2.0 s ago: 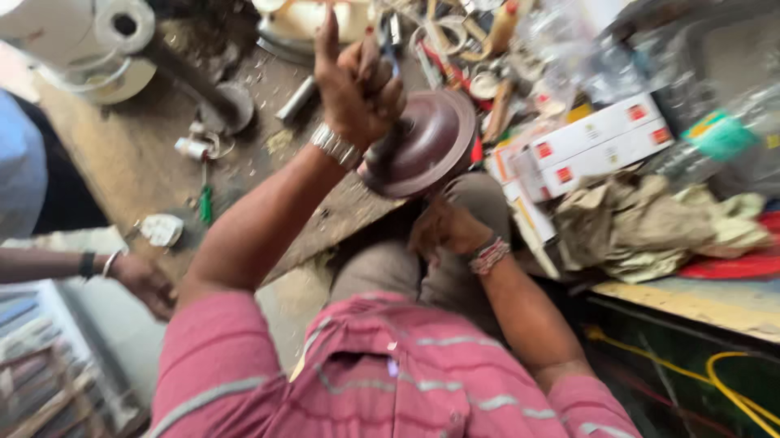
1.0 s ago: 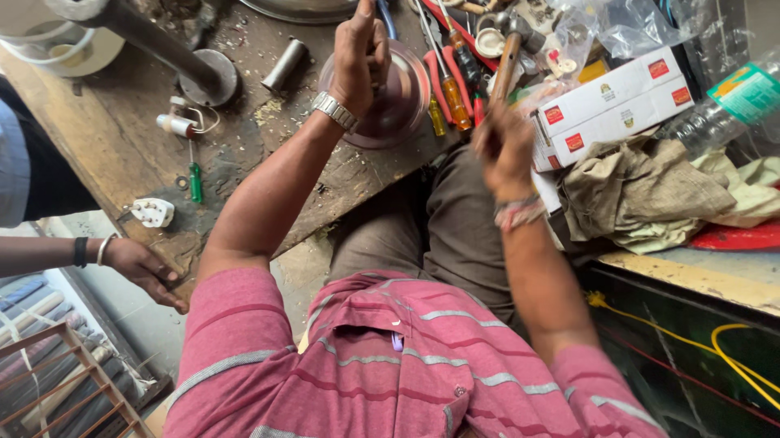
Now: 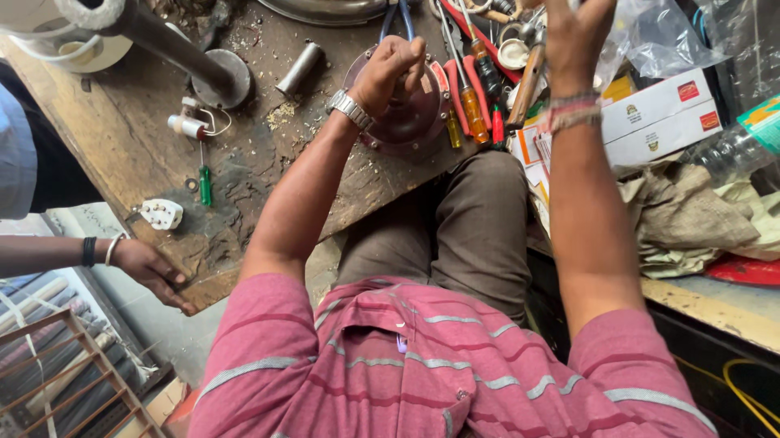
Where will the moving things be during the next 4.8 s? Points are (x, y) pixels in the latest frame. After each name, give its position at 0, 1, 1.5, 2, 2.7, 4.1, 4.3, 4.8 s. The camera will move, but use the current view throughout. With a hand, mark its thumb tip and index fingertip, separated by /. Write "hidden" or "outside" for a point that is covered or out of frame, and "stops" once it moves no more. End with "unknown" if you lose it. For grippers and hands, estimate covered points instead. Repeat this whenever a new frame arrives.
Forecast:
oil squeeze bottle with red nozzle: (515, 18) (449, 112) (445, 108) (444, 106) (445, 102) hidden (531, 31) (531, 31)
left hand: (419, 47)/(406, 87) (392, 153)/(388, 96) (392, 150)/(387, 101) (394, 150)/(387, 102) (393, 146)/(395, 92) (437, 297)/(497, 244) (461, 421)/(602, 373) (454, 410)/(543, 398)
right hand: outside (449, 122)/(456, 90) (447, 120)/(448, 90) (447, 121)/(447, 89) (448, 114)/(448, 86) (570, 35)/(617, 5) (489, 138)/(525, 104) (457, 156)/(479, 125)

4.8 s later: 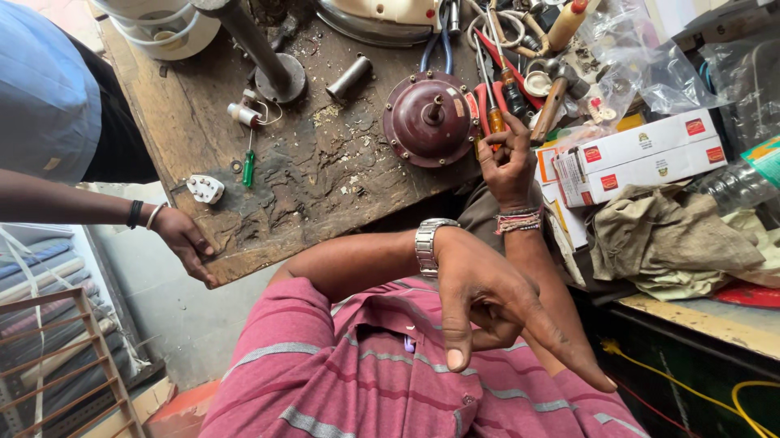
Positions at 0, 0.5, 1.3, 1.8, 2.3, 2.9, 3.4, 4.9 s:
left hand: (461, 352)/(552, 345) (476, 118)/(452, 81) (453, 100)/(435, 94) (438, 159)/(416, 77) (439, 109)/(443, 92) (448, 106)/(443, 84) (434, 101)/(434, 96) (398, 112)/(399, 113)
right hand: (481, 143)/(506, 114) (477, 142)/(502, 113) (438, 175)/(457, 118) (474, 147)/(542, 114) (454, 149)/(470, 117) (442, 159)/(455, 120) (441, 161)/(455, 121) (442, 146)/(454, 115)

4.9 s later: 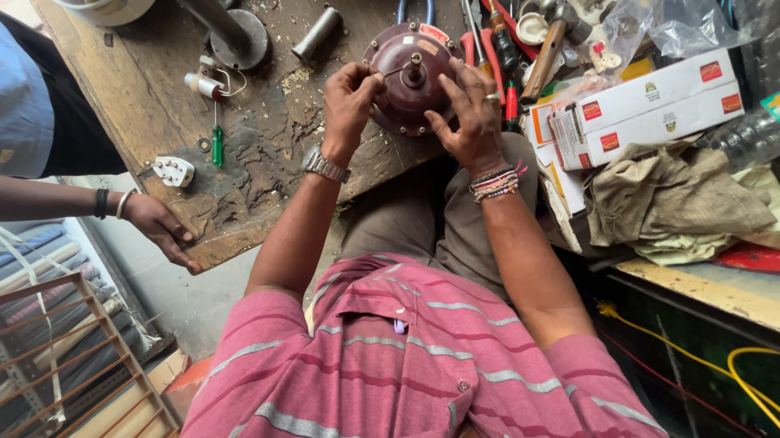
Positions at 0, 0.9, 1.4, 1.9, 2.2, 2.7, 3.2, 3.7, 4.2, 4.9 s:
left hand: (378, 79)/(380, 80) (382, 85)/(376, 77) (373, 73)/(372, 93) (386, 76)/(391, 71) (393, 100)/(394, 102) (403, 71)/(406, 68) (399, 84)/(401, 90) (363, 111)/(367, 112) (280, 137)/(277, 133) (208, 97)/(196, 76)
right hand: (430, 115)/(441, 78) (407, 78)/(398, 79) (404, 80)/(395, 81) (395, 79)/(393, 66) (402, 61)/(404, 52) (407, 54)/(412, 44) (407, 58)/(416, 48) (410, 71)/(418, 55) (407, 76)/(426, 61) (473, 120)/(477, 103)

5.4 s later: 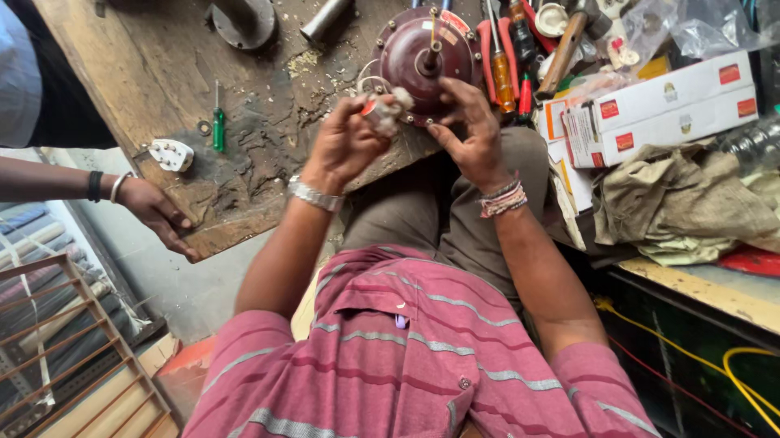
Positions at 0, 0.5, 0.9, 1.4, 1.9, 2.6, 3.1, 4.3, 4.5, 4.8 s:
white capacitor with clamp and wires: (380, 114) (403, 126) (401, 142) (405, 61) (407, 47) (424, 63) (422, 71) (413, 54) stops
left hand: (359, 97)/(385, 96) (385, 93)/(402, 107) (390, 92)/(389, 78) (376, 25)/(372, 19) (385, 5)/outside (431, 54)/(424, 39) (432, 53)/(427, 35) (411, 86)/(428, 32) (408, 80)/(431, 36) (411, 82)/(434, 39)
right hand: (433, 124)/(445, 84) (426, 128)/(428, 105) (422, 146)/(424, 124) (418, 78)/(437, 62) (417, 70)/(437, 57) (432, 69)/(438, 45) stops

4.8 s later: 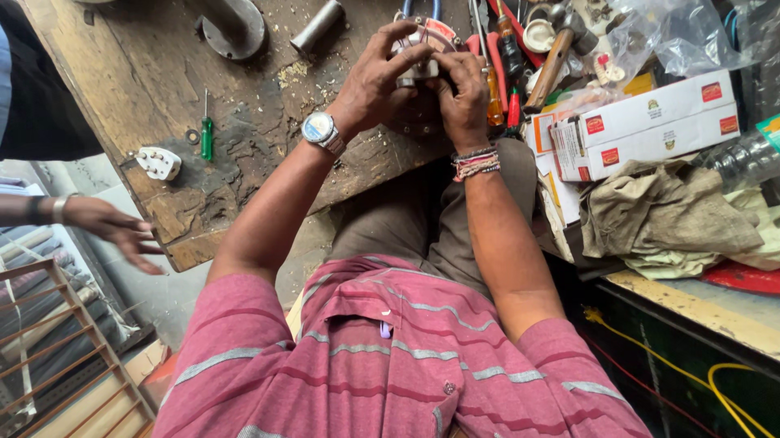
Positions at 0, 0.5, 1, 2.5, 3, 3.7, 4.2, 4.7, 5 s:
white capacitor with clamp and wires: (407, 67) (407, 60) (407, 60) (390, 66) (389, 64) (390, 63) (394, 68) (395, 71) (401, 73)
left hand: (407, 91)/(430, 49) (378, 150)/(369, 126) (381, 120)/(375, 110) (398, 86)/(379, 34) (400, 82)/(390, 32) (403, 85)/(388, 35) (401, 88)/(391, 38) (403, 95)/(405, 40) (412, 94)/(407, 39)
right hand: (430, 79)/(434, 54) (433, 157)/(437, 149) (409, 140)/(420, 133) (426, 63)/(435, 47) (425, 75)/(427, 62) (415, 70)/(419, 66) (413, 67)/(426, 42) (411, 70)/(422, 44) (419, 66)/(432, 52)

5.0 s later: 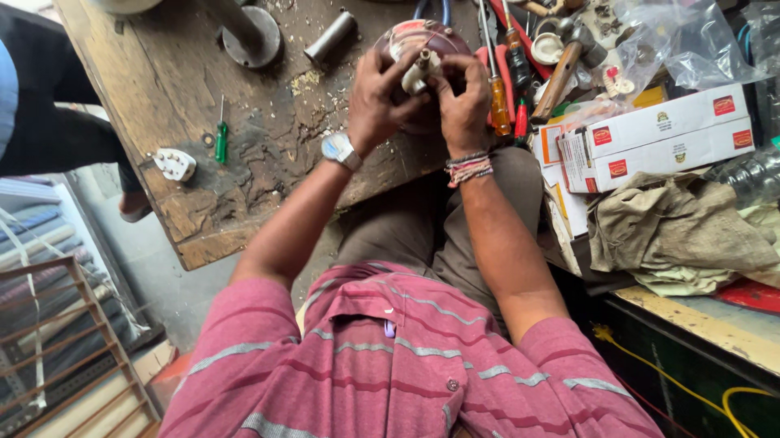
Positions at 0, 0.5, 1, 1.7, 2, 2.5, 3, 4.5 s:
white capacitor with clamp and wires: (414, 75) (415, 72) (411, 74) (409, 73) (408, 73) (402, 73) stops
long screwdriver with amber handle: (498, 105) (498, 105) (498, 105) (498, 105) (498, 105) (488, 116) (479, 125) (443, 190)
right hand: (432, 73)/(444, 60) (435, 68)/(439, 64) (430, 67)/(436, 73) (428, 69)/(436, 68) (423, 71)/(433, 72) (482, 98)/(485, 73) (472, 125)/(492, 99) (439, 184)/(443, 165)

